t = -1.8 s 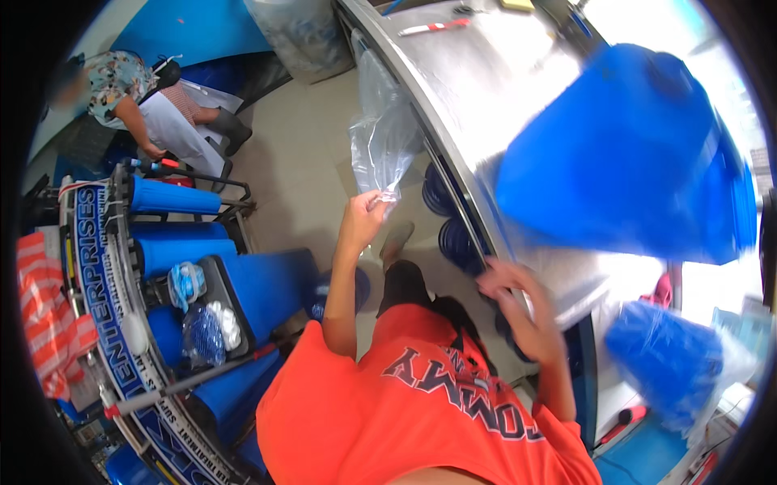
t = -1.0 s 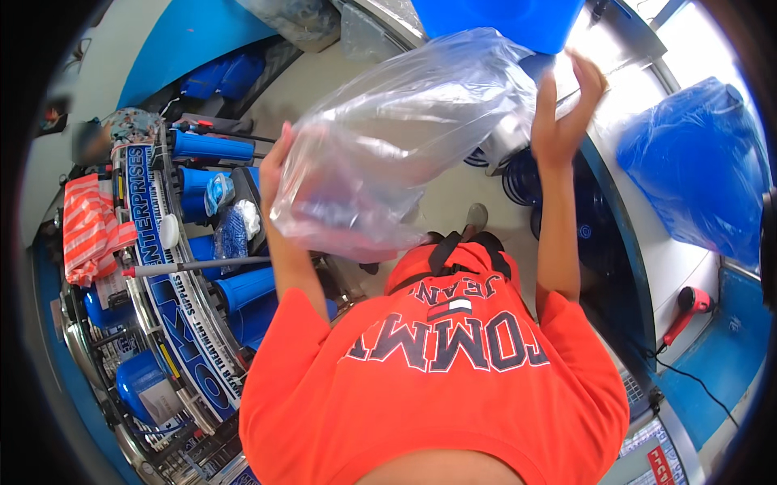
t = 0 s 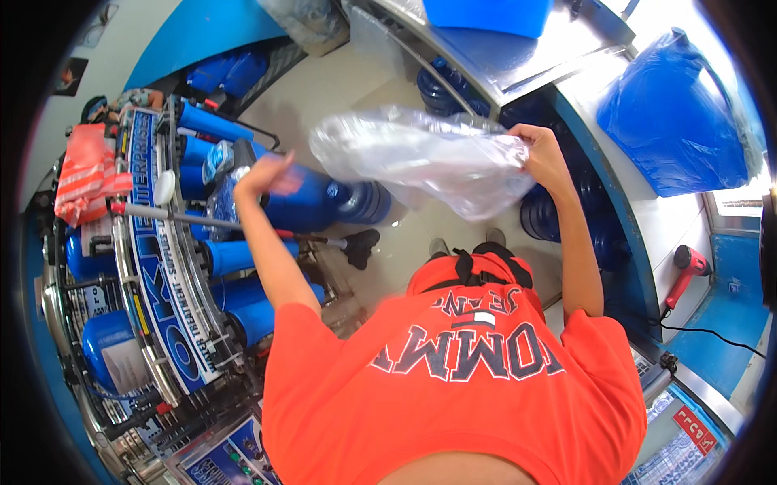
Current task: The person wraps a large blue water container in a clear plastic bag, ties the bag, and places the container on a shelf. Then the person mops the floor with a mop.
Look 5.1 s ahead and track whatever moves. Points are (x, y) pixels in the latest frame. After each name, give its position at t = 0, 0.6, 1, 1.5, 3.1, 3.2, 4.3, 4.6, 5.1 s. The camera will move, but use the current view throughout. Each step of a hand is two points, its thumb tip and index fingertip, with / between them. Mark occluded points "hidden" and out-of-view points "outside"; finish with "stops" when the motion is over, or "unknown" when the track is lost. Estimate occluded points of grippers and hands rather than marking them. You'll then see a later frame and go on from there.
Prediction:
clear plastic bag: (427, 158) (489, 168) (503, 169) (462, 183) (444, 217) (441, 216) (389, 173) (361, 117) (400, 198)
left hand: (292, 154)/(295, 175) (411, 130)/(417, 132) (446, 110)/(462, 113) (412, 179)/(405, 182) (398, 220)/(409, 223) (395, 212)/(404, 214) (307, 177)/(316, 166) (291, 175)/(283, 169) (329, 189)/(339, 192)
right hand: (510, 147)/(507, 146) (548, 162)/(546, 171) (531, 153)/(557, 104) (496, 117)/(497, 134) (494, 191)/(483, 202) (490, 181)/(478, 194) (469, 127)/(465, 115) (467, 125)/(464, 108) (452, 144)/(449, 151)

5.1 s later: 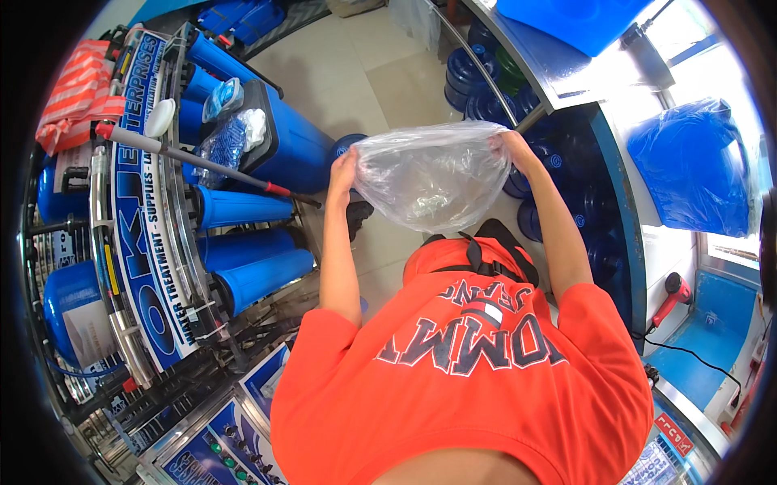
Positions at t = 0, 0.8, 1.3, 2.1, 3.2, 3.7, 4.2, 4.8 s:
clear plastic bag: (430, 173) (400, 15) (419, 59) (433, 117) (433, 100) (418, 60) (361, 60) (299, 102)
large blue water container: (571, 22) (571, 22) (571, 22) (571, 22) (571, 22) hidden hidden outside
left hand: (356, 149)/(363, 154) (351, 85)/(347, 74) (335, 58)/(340, 61) (336, 120)/(352, 121) (339, 110)/(351, 123) (363, 32)/(359, 49) (334, 3)/(331, 16) (278, 68)/(261, 59)
right hand: (494, 131)/(486, 137) (485, 54)/(482, 38) (464, 8)/(452, 13) (467, 73)/(456, 71) (469, 80)/(459, 79) unknown

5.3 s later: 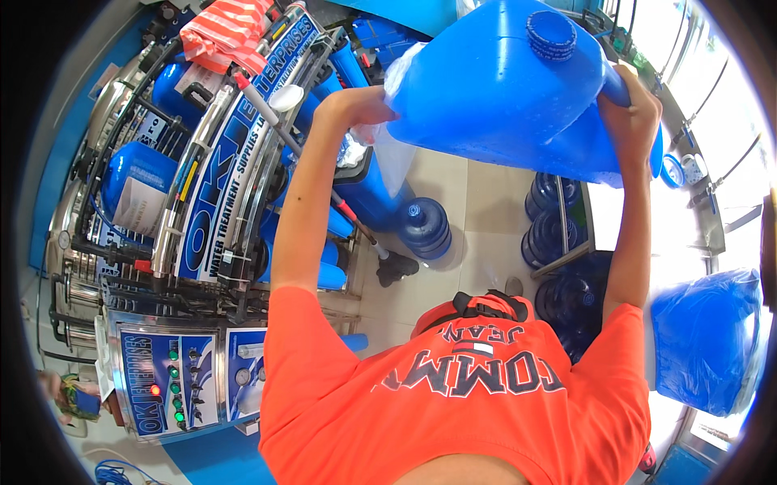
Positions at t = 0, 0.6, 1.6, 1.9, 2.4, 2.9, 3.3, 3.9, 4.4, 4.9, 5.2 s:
clear plastic bag: (395, 136) (416, 72) (503, 84) (516, 75) (505, 46) (550, 54) (541, 54) (528, 55) (554, 58) (576, 83) (558, 76)
large blue water container: (516, 95) (560, 96) (587, 119) (568, 125) (587, 96) (612, 126) (610, 124) (606, 123) (603, 121) (612, 137) (595, 122)
left hand: (399, 111)/(387, 109) (449, 109)/(434, 93) (560, 34)/(551, 41) (563, 29)/(546, 19) (457, 83)/(466, 80) (423, 66)/(429, 57) (450, 90)/(448, 91) (456, 64)/(469, 66) (447, 40)/(458, 42) (477, 58)/(486, 60) (497, 96)/(504, 95)
right hand: (600, 81)/(607, 66) (673, 121)/(682, 112) (680, 144)/(689, 145) (663, 147)/(667, 143) (693, 143)/(691, 140) (662, 183)/(670, 176) unknown

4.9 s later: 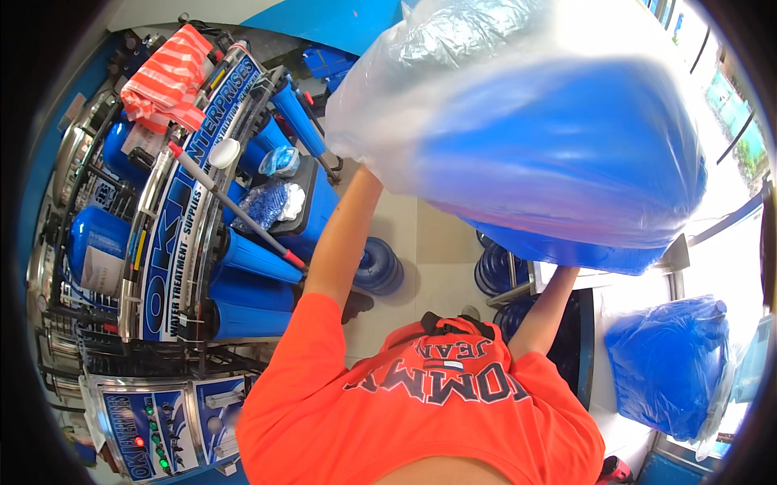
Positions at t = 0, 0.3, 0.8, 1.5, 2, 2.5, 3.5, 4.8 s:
clear plastic bag: (510, 121) (489, 116) (479, 88) (438, 121) (462, 90) (487, 64) (560, 120) (556, 118)
large blue water container: (559, 164) (540, 149) (546, 149) (530, 170) (506, 139) (507, 107) (541, 144) hidden
left hand: (397, 109)/(410, 106) (419, 148)/(430, 143) (334, 62)/(335, 40) (506, 83)/(495, 69) (324, 133)/(334, 128) (365, 131)/(383, 109) (439, 111)/(451, 82) (430, 92)/(434, 63)
right hand: (588, 219)/(590, 207) (577, 221)/(579, 209) (603, 222)/(607, 210) (607, 223)/(607, 225) (599, 197)/(601, 190) unknown

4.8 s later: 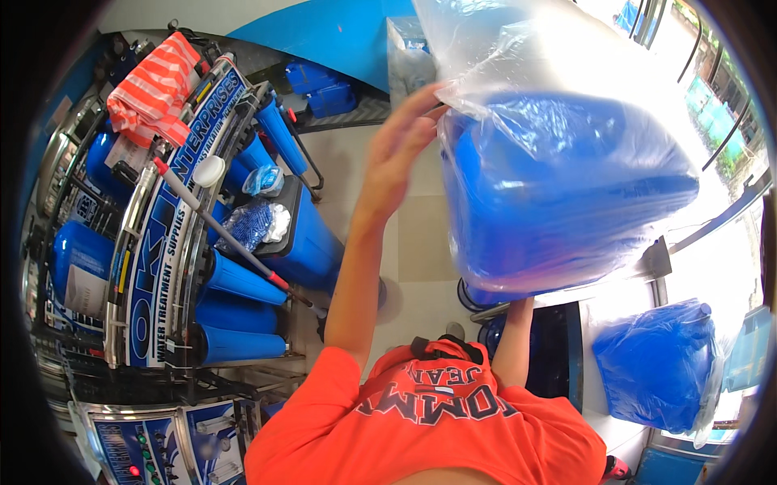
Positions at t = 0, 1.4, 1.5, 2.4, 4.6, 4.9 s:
clear plastic bag: (559, 152) (466, 89) (465, 90) (528, 166) (571, 218) (571, 218)
large blue water container: hidden (499, 124) (502, 125) (532, 168) (573, 178) (573, 178)
left hand: (440, 123)/(442, 92) (438, 182)/(418, 173) (437, 176)/(402, 162) (556, 134)/(556, 108) (215, 433)/(219, 425) (167, 461)/(173, 450)

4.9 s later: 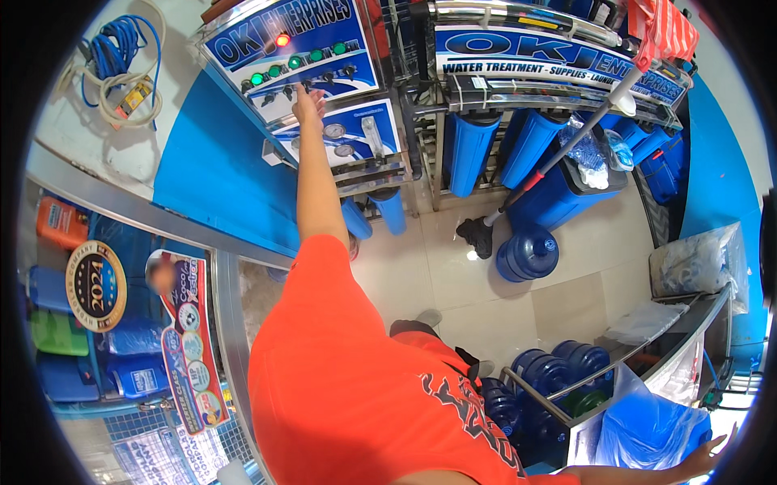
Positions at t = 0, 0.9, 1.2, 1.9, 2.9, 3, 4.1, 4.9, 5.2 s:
large blue water container: (652, 434) (652, 434) (651, 430) (647, 424) (648, 432) (648, 432) (656, 447) outside outside
left hand: (299, 85)/(316, 92) (608, 356)/(606, 354) unknown

